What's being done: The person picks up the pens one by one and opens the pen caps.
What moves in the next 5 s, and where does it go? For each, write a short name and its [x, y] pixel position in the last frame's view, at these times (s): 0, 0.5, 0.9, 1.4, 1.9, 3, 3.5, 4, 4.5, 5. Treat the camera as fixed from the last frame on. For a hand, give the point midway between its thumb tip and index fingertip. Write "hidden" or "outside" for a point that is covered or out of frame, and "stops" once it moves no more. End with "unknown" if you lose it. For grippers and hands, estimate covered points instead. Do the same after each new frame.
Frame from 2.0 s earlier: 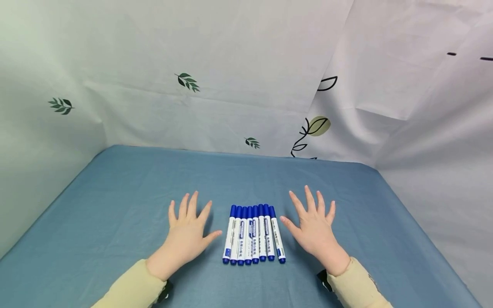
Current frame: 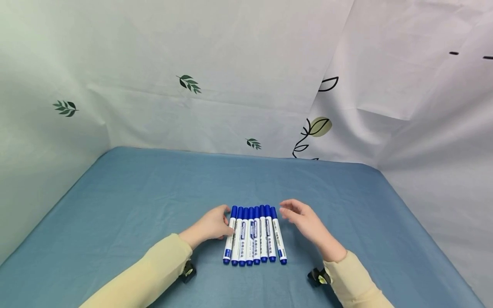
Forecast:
white marker pen: [230, 240] [226, 239] [223, 239] [225, 234] [246, 240] [253, 242] [254, 241] [254, 246] [253, 234] [249, 237]
blue pen cap: [234, 212] [234, 212] [234, 213] [236, 204] [255, 206] [258, 207] [259, 205] [301, 172] [282, 187] [278, 196]
left hand: [228, 224] [228, 224] [224, 233] [227, 224] [248, 226] [256, 236] [256, 234] [255, 249] [254, 231] [250, 234]
right hand: [278, 208] [275, 207] [275, 209] [271, 206] [252, 202] [249, 202] [253, 200] [302, 165] [279, 180] [275, 189]

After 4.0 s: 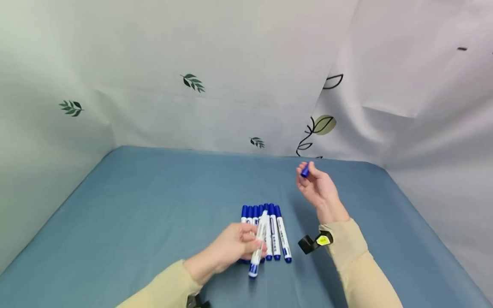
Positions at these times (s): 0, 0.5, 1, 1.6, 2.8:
white marker pen: [259, 245] [257, 233] [254, 236] [238, 234] [170, 227]
blue pen cap: [306, 171] [286, 186] [282, 195] [287, 203] [293, 209]
left hand: [259, 247] [258, 230] [254, 232] [239, 230] [167, 223]
right hand: [306, 164] [284, 179] [279, 188] [283, 197] [288, 203]

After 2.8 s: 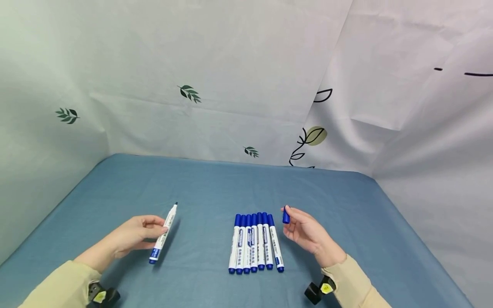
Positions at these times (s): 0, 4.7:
white marker pen: [163, 234] [108, 236]
left hand: [161, 230] [100, 224]

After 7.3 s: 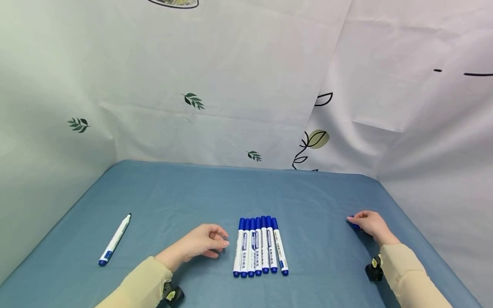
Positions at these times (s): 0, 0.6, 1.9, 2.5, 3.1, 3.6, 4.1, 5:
white marker pen: [239, 252] [239, 252] [239, 252] [239, 252] [237, 252] [233, 252] [228, 249] [241, 246]
blue pen cap: [241, 223] [241, 223] [241, 223] [241, 223] [242, 224] [241, 224] [239, 223] [248, 215]
left hand: [225, 245] [228, 244] [234, 246] [236, 247] [234, 249] [232, 250] [228, 248] [240, 238]
right hand: [351, 224] [352, 226] [342, 214] [322, 217] [301, 222] [294, 225] [291, 227] [266, 214]

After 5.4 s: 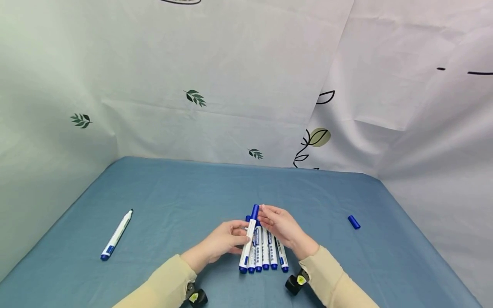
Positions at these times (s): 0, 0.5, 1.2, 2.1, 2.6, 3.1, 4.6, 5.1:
white marker pen: [248, 245] [251, 245] [254, 244] [255, 242] [255, 239] [251, 250] [246, 235] [234, 232]
blue pen cap: [255, 212] [258, 215] [259, 212] [261, 209] [263, 207] hidden [284, 207] [286, 212]
left hand: [247, 235] [252, 238] [256, 241] [258, 238] [257, 234] [252, 254] [247, 234] [234, 231]

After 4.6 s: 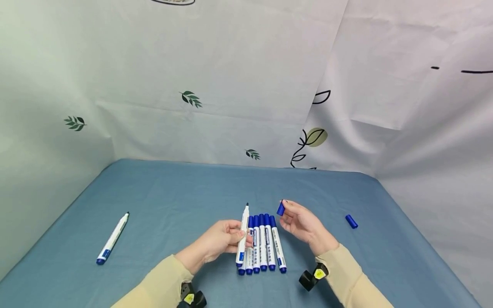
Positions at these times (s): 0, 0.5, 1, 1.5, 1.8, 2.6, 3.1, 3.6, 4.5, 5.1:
white marker pen: [243, 236] [231, 234] [207, 233] [172, 231] [158, 231] [125, 233] [123, 235] stops
blue pen cap: [281, 208] [283, 212] [282, 214] [281, 216] [282, 216] [282, 217] [282, 217] [282, 218] [281, 218] hidden
left hand: [244, 235] [231, 233] [204, 231] [169, 227] [154, 227] [120, 229] [115, 233] [115, 235] stops

